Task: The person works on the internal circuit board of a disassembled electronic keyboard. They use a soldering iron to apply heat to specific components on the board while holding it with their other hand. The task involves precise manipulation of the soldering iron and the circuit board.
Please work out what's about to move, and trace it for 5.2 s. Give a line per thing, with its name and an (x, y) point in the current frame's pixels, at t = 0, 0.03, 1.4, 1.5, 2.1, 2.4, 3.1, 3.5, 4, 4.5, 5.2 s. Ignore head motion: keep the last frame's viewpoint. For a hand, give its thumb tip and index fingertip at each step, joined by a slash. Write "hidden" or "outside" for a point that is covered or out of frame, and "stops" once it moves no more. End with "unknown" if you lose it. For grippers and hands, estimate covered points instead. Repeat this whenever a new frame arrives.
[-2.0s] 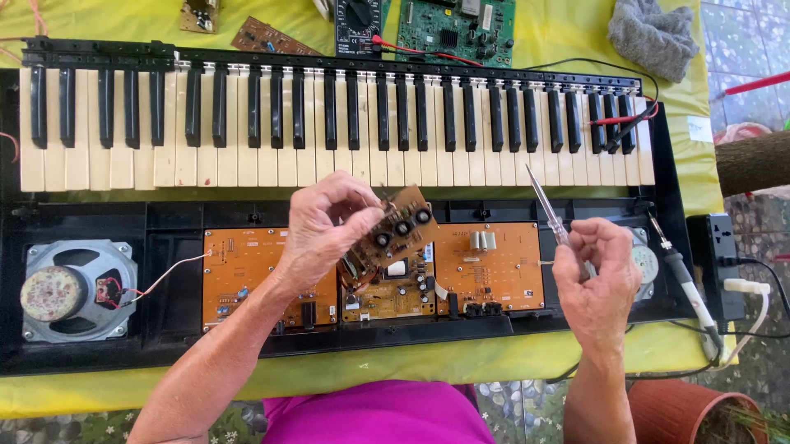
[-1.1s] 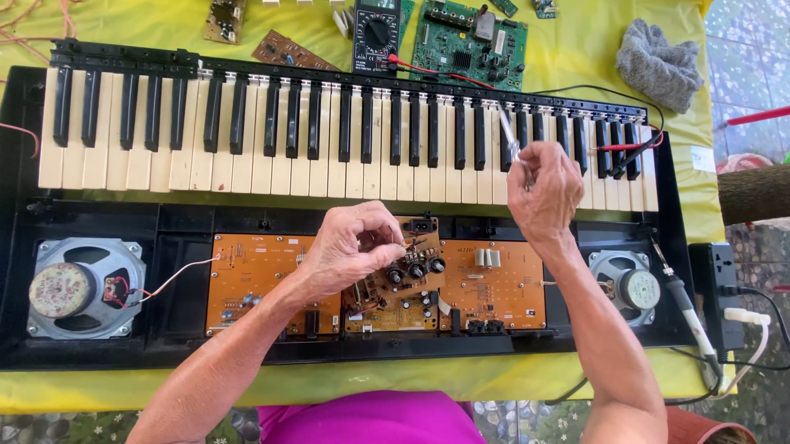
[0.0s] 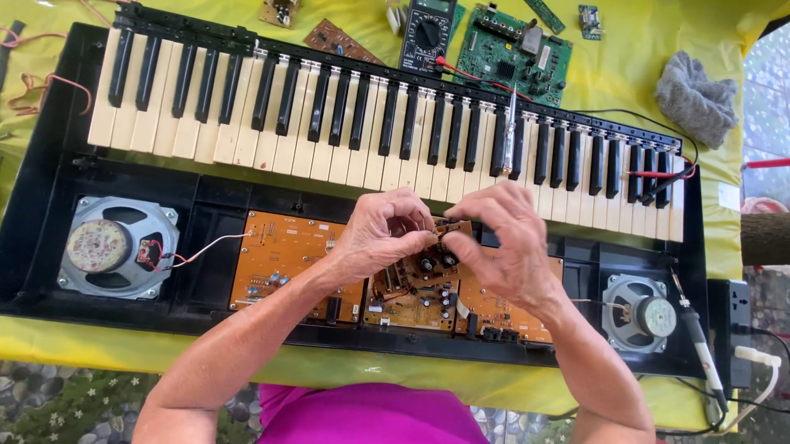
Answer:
small brown circuit board with three knobs: (420, 260) (421, 260) (423, 259) (429, 257) (454, 271) (446, 289) (422, 283) (420, 283) (410, 289) (403, 261) (394, 278)
left hand: (434, 237)/(430, 236) (435, 236)/(430, 235) (441, 238)/(438, 240) (443, 234)/(444, 237) (451, 256)/(455, 253) (454, 270)/(452, 252) (428, 262)/(431, 256) (425, 267)/(427, 259) (414, 267)/(410, 266) (395, 258)/(391, 255) (396, 261)/(392, 259)
right hand: (448, 226)/(450, 220) (444, 227)/(448, 222) (441, 234)/(444, 230) (446, 235)/(451, 231) (454, 259)/(462, 258) (447, 271)/(450, 267) (432, 265)/(433, 253) (432, 255)/(428, 257) (419, 287)/(416, 288) (427, 265)/(432, 246) (399, 265)/(398, 260)

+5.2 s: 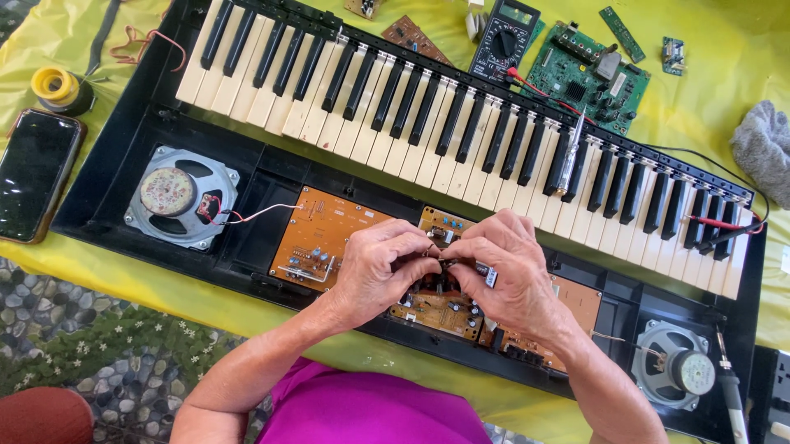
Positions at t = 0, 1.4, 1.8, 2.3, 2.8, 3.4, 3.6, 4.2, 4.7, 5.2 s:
small brown circuit board with three knobs: (437, 274) (430, 277) (428, 284) (435, 305) (438, 303) (427, 283) (429, 284) (426, 290) stops
left hand: (441, 258)/(437, 256) (425, 260)/(424, 262) (427, 263)/(428, 267) (437, 278)/(432, 284) (440, 275)/(440, 277) (427, 259)/(427, 259) stops
right hand: (444, 263)/(445, 257) (437, 255)/(445, 248) (434, 259)/(440, 260) (445, 276)/(451, 281) (442, 270)/(450, 277) (464, 241)/(456, 238) (448, 258)/(448, 243) (437, 256)/(447, 265) (439, 268)/(446, 251) (443, 268)/(450, 267)

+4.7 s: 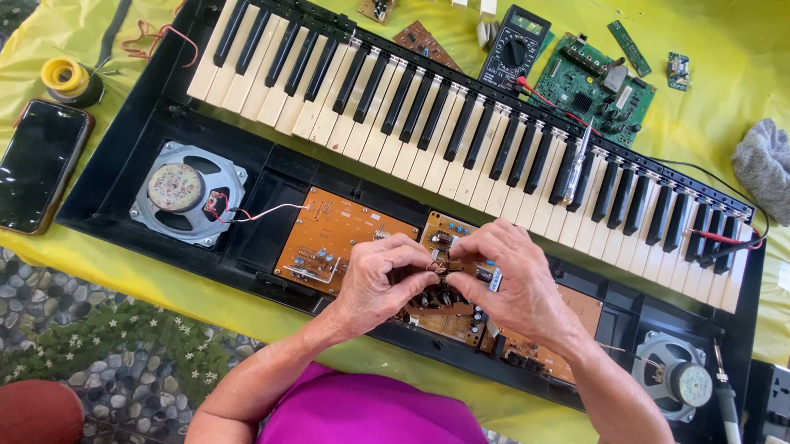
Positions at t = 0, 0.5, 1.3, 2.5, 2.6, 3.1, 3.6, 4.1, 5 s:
small brown circuit board with three knobs: (432, 294) (427, 293) (434, 287) (426, 299) (429, 302) (430, 314) (426, 291) (430, 274) (416, 301)
left hand: (437, 270)/(436, 270) (431, 268)/(433, 266) (437, 269)/(436, 267) (435, 275)/(434, 271) (439, 277)/(438, 273) (439, 283)/(437, 281) (425, 268)/(423, 266) (428, 267)/(430, 265) (421, 270)/(420, 271)
right hand: (446, 274)/(453, 257) (449, 274)/(457, 273) (459, 268)/(456, 268) (447, 280)/(455, 259) (442, 276)/(447, 269) (435, 289)/(442, 285) (452, 263)/(442, 265) (441, 273)/(442, 263) (441, 274)/(433, 269)

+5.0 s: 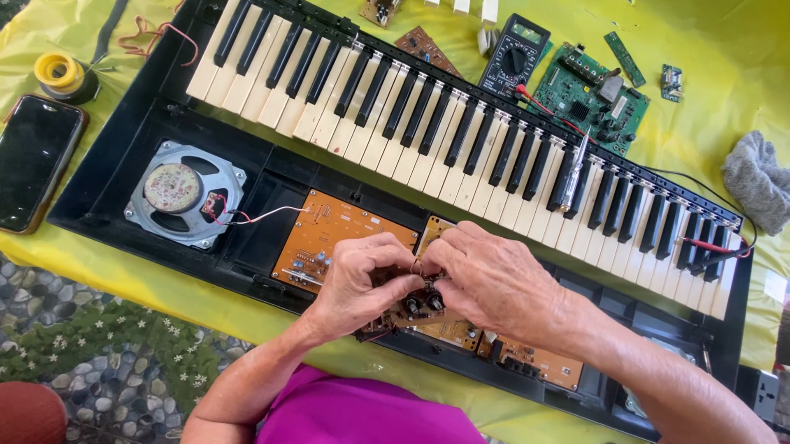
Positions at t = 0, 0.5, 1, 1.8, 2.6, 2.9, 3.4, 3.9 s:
small brown circuit board with three knobs: (417, 305) (411, 337) (428, 305) (427, 294) (417, 284) (437, 245) (470, 197) (469, 182)
left hand: (422, 274)/(422, 274) (426, 309)/(418, 306) (429, 282)/(429, 280) (424, 265)/(427, 262) (422, 248)/(424, 248) (440, 230)/(440, 227) (469, 172)/(474, 168) (473, 145)/(472, 148)
right hand: (442, 277)/(434, 273) (450, 298)/(435, 316) (452, 284)/(455, 253) (438, 266)/(449, 253) (455, 243)/(416, 236) (449, 216)/(457, 225) (482, 160)/(493, 149) (474, 148)/(476, 147)

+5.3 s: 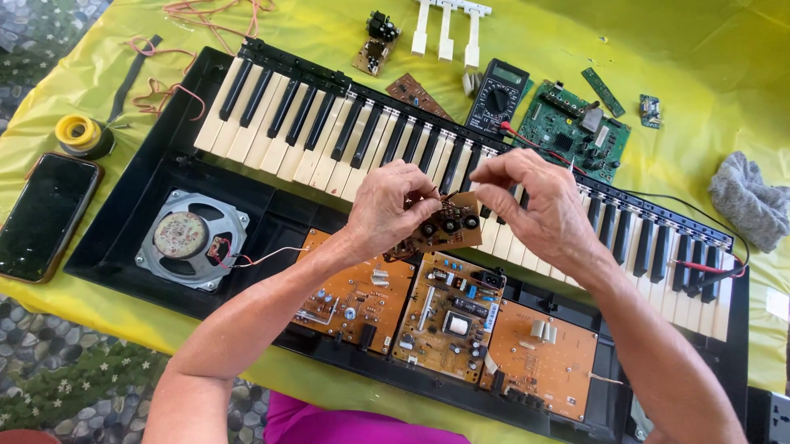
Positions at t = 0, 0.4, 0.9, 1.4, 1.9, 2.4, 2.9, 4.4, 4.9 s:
small brown circuit board with three knobs: (434, 227) (442, 237) (448, 236) (450, 232) (453, 245) (458, 253) (458, 251) (465, 256) (461, 262)
left hand: (435, 199)/(435, 203) (444, 209)/(446, 213) (447, 215)/(448, 217) (446, 213)/(446, 214) (454, 221)/(456, 226) (456, 227)/(455, 231) (455, 229)/(453, 232) (470, 243)/(470, 236) (467, 239)/(466, 237)
right hand: (475, 185)/(475, 181) (487, 201)/(476, 201) (459, 202)/(456, 206) (467, 231)/(466, 207) (460, 223)/(460, 219) (475, 233)/(469, 231) (473, 236)/(474, 232) (488, 231)/(484, 232) (484, 238)/(478, 237)

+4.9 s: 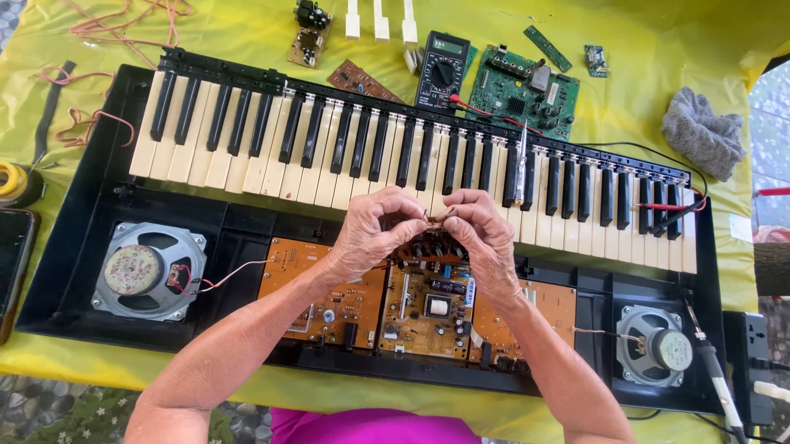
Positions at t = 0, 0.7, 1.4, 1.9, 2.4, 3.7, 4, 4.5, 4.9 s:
small brown circuit board with three knobs: (426, 245) (424, 258) (422, 258) (423, 258) (426, 258) (412, 253) (411, 254) (418, 254) (424, 254)
left hand: (427, 222)/(426, 220) (427, 237)/(426, 240) (425, 239)/(424, 240) (424, 240)/(420, 243) (428, 235)/(426, 244) (425, 227)/(425, 241) (427, 229)/(422, 242) (431, 232)/(432, 242) (428, 234)/(432, 233)
right hand: (444, 218)/(439, 218) (427, 242)/(433, 244) (426, 235)/(433, 211) (427, 236)/(431, 231) (426, 238)/(432, 236) (434, 240)/(433, 241) (433, 243)/(432, 244) (435, 238)/(438, 242) (436, 236)/(439, 243)

